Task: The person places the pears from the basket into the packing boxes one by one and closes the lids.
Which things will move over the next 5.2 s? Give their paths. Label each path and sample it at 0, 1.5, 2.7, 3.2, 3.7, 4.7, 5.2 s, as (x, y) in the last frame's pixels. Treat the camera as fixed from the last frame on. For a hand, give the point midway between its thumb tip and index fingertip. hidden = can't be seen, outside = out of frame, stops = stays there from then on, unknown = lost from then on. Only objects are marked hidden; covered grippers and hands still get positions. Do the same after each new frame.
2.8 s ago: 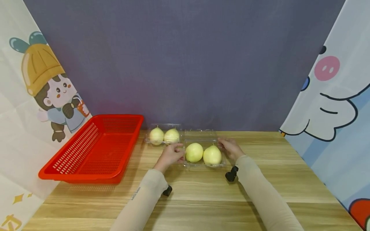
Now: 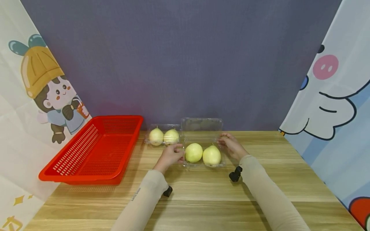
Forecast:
right hand: (221, 138) (224, 137) (223, 143) (222, 144) (223, 145) (225, 143) (227, 150)

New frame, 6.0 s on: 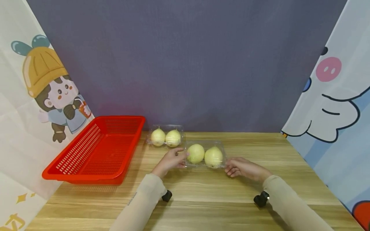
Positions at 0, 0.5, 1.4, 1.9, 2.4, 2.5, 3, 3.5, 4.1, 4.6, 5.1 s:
left hand: (188, 152) (187, 152) (188, 161) (188, 161) (188, 161) (188, 161) (188, 161) (188, 161) (188, 161) (186, 158) (192, 151)

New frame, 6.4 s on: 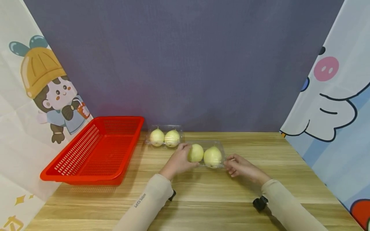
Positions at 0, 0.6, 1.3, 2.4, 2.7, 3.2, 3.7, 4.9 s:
clear plastic clamshell box with two pears: (204, 154) (204, 155) (204, 155) (203, 153) (203, 150) (203, 147) (204, 143) (204, 137)
left hand: (197, 155) (197, 156) (197, 156) (195, 154) (195, 151) (194, 148) (196, 144) (196, 137)
right hand: (227, 162) (224, 153) (216, 159) (215, 156) (214, 154) (214, 151) (215, 146) (214, 140)

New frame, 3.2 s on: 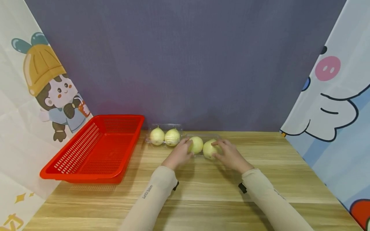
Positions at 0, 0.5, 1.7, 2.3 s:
clear plastic clamshell box with two pears: (203, 146) (204, 142) (204, 136) (204, 135)
left hand: (195, 147) (196, 143) (196, 136) (196, 136)
right hand: (214, 150) (215, 145) (214, 139) (215, 137)

